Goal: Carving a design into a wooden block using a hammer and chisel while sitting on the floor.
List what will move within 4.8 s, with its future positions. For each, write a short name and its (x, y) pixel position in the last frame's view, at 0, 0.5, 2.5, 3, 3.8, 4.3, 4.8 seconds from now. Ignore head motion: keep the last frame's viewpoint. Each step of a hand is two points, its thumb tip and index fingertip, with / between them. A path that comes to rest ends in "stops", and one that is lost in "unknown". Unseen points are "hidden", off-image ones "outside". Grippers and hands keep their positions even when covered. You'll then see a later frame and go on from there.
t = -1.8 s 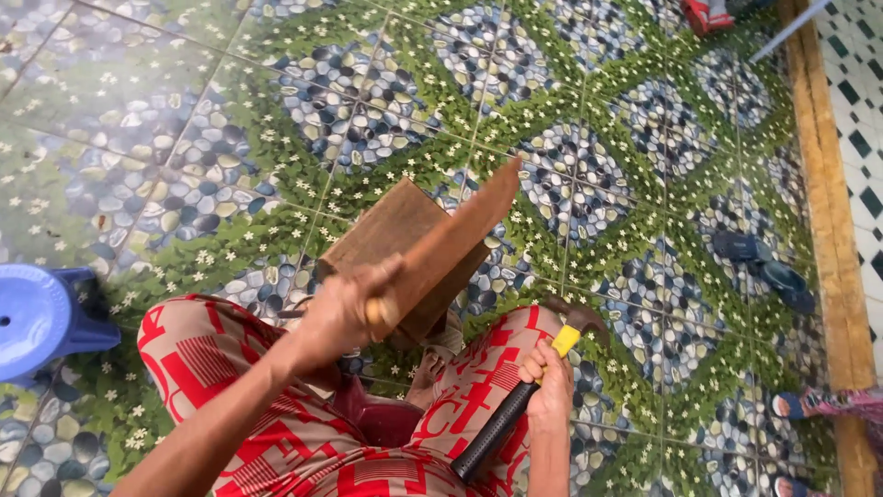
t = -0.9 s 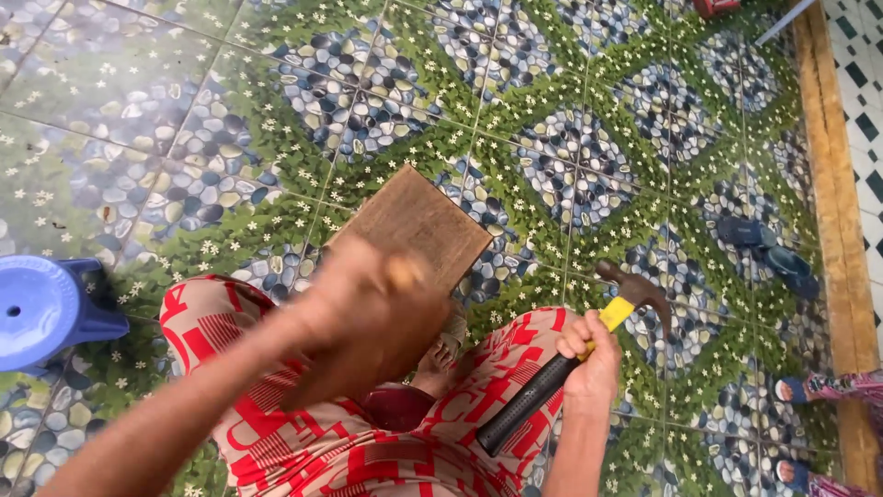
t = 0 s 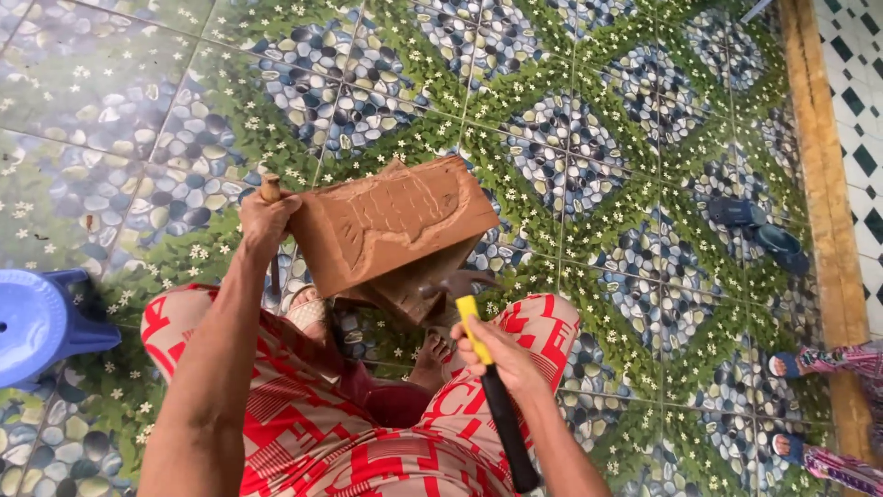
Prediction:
claw hammer with yellow and black handle: (486, 359) (488, 389) (490, 317) (493, 346) (495, 351) (493, 350) (509, 370)
wooden-handled chisel: (272, 224) (283, 222) (411, 295) (427, 297) (423, 289) (419, 289) (418, 283)
left hand: (298, 200)/(294, 196) (297, 223)/(302, 203) (447, 282)/(436, 282) (454, 308)/(447, 296) (457, 294)/(443, 293) (455, 276)/(435, 292) (452, 270)/(436, 284)
right hand: (469, 317)/(454, 335) (463, 367)/(465, 379) (474, 296)/(473, 299) (476, 319)/(480, 320) (478, 327)/(475, 326) (479, 331)/(473, 330) (497, 353)/(486, 350)

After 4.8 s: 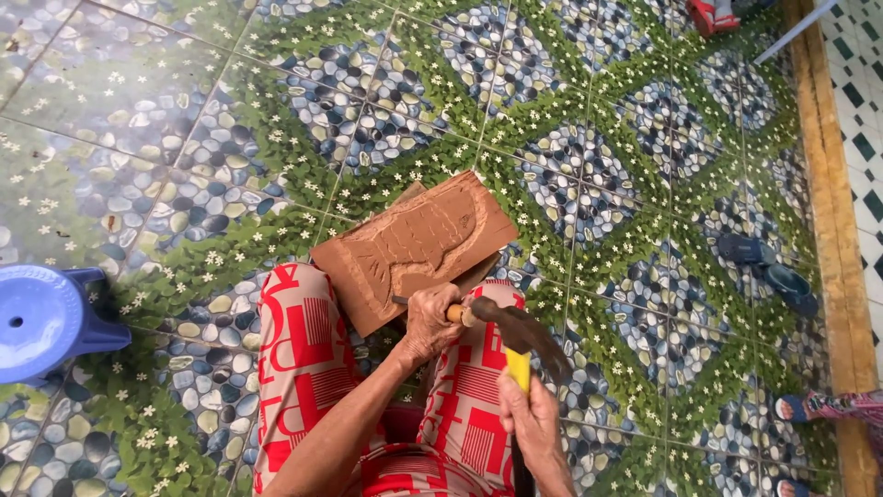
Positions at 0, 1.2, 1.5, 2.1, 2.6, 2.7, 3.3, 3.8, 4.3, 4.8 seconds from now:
claw hammer with yellow and black handle: (521, 402) (524, 407) (538, 409) (522, 407) (537, 399) (528, 391) (519, 386) (535, 375) (530, 378) (540, 373)
wooden-handled chisel: (436, 309) (437, 304) (436, 306) (440, 310) (436, 291) stops
left hand: (470, 299)/(453, 311) (475, 302)/(457, 306) (474, 302)/(457, 309) (481, 300)/(457, 316) (469, 271)/(458, 289) (469, 272)/(457, 289) (473, 289)/(458, 300) (467, 277)/(449, 295) stops
right hand: (510, 384)/(499, 380) (543, 383)/(507, 388) (556, 387)/(521, 392) (537, 387)/(502, 393) (558, 374)/(518, 379) (549, 369)/(510, 374) (531, 361)/(497, 372) (547, 353)/(512, 363) (542, 356)/(506, 366) (554, 352)/(517, 359)

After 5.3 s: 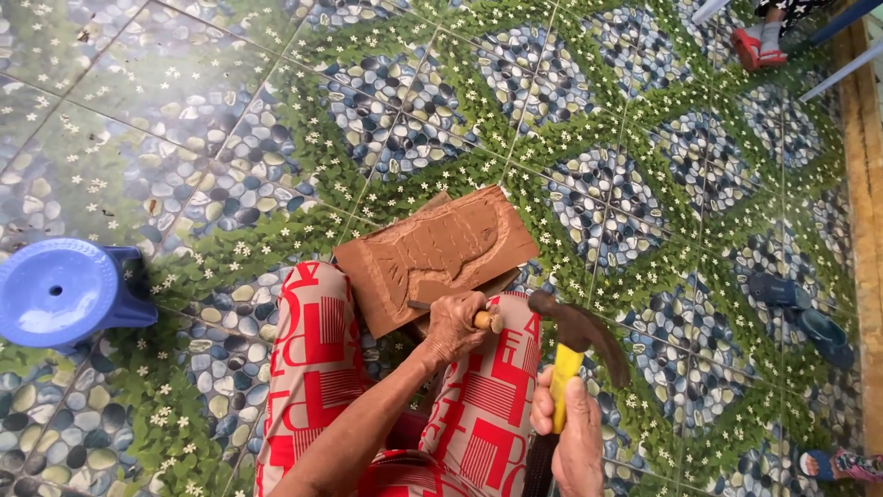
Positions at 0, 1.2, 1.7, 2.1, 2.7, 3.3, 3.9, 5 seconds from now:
claw hammer with yellow and black handle: (559, 398) (547, 418) (547, 421) (566, 434) (582, 435) (559, 434) (540, 391) (552, 387)
wooden-handled chisel: (455, 313) (461, 298) (460, 303) (467, 309) (477, 315) (466, 301) stops
left hand: (494, 310)/(478, 318) (500, 301)/(481, 299) (505, 304)/(485, 301) (521, 327)/(497, 313) (524, 318)/(519, 310) (500, 297)/(493, 298) (506, 300)/(493, 294) (479, 309)/(486, 294)
right hand: (575, 378)/(541, 383) (564, 400)/(529, 403) (561, 407)/(529, 407) (583, 420)/(552, 419) (604, 421)/(570, 419) (574, 421)/(543, 420) (560, 370)/(528, 372) (578, 355)/(547, 362)

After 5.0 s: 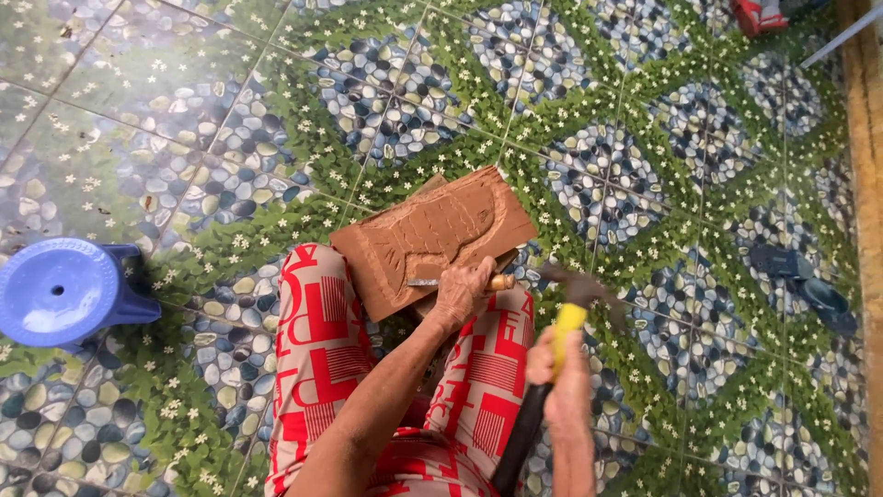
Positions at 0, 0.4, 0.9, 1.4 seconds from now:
wooden-handled chisel: (461, 282) (460, 282) (456, 274) (372, 215)
left hand: (479, 290)/(486, 273) (480, 283)/(486, 272) (498, 261)/(481, 273) (385, 212)/(375, 226)
right hand: (578, 329)/(548, 338) (583, 328)/(552, 336) (568, 341)/(540, 351) (561, 340)/(533, 350)

